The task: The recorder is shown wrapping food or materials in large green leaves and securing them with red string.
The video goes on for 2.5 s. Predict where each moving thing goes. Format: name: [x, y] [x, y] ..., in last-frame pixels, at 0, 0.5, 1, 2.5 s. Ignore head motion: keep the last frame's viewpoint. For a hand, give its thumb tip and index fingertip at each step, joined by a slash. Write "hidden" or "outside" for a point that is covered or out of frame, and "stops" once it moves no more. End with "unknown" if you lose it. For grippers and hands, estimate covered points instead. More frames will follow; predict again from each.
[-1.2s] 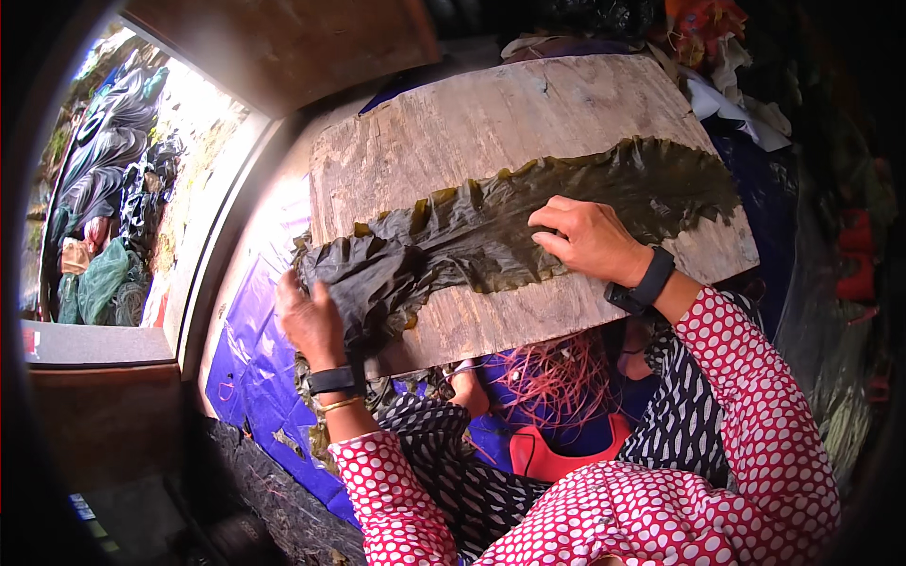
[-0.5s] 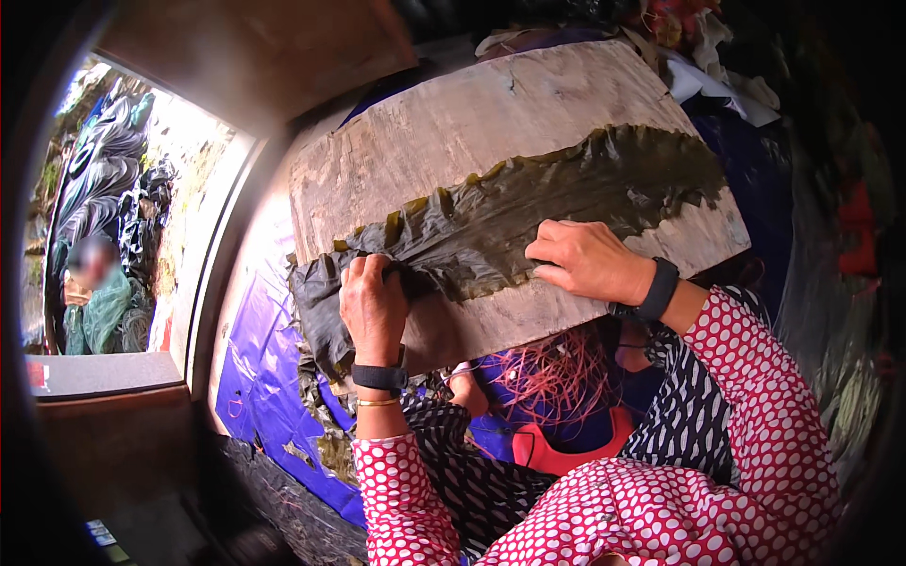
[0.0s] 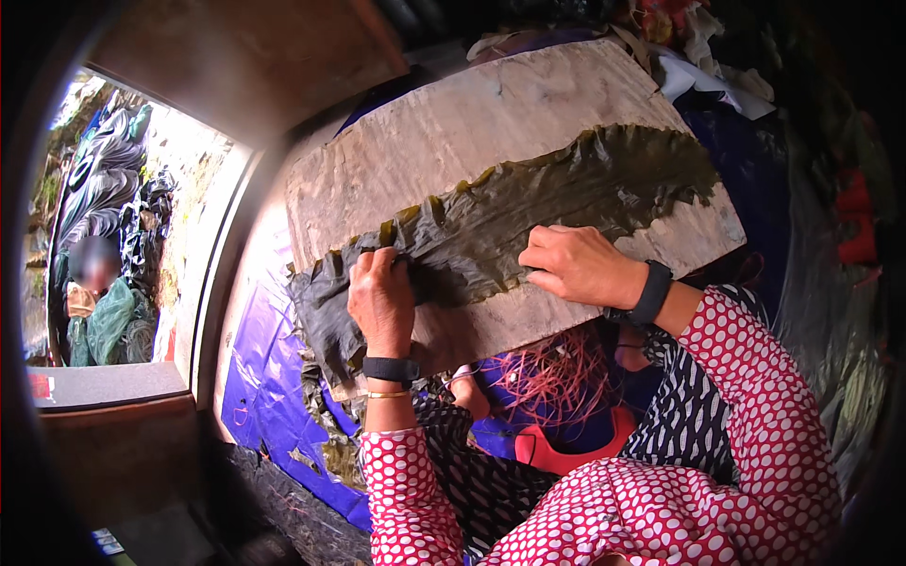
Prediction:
long dark green kelp leaf: [498, 226] [475, 243] [518, 212] [538, 215]
left hand: [401, 264]/[397, 256] [428, 262]/[413, 254] [421, 272]/[422, 265] [436, 260]/[422, 240]
right hand: [541, 276]/[536, 263] [542, 272]/[537, 261] [529, 273]/[529, 262] [712, 117]/[709, 122]

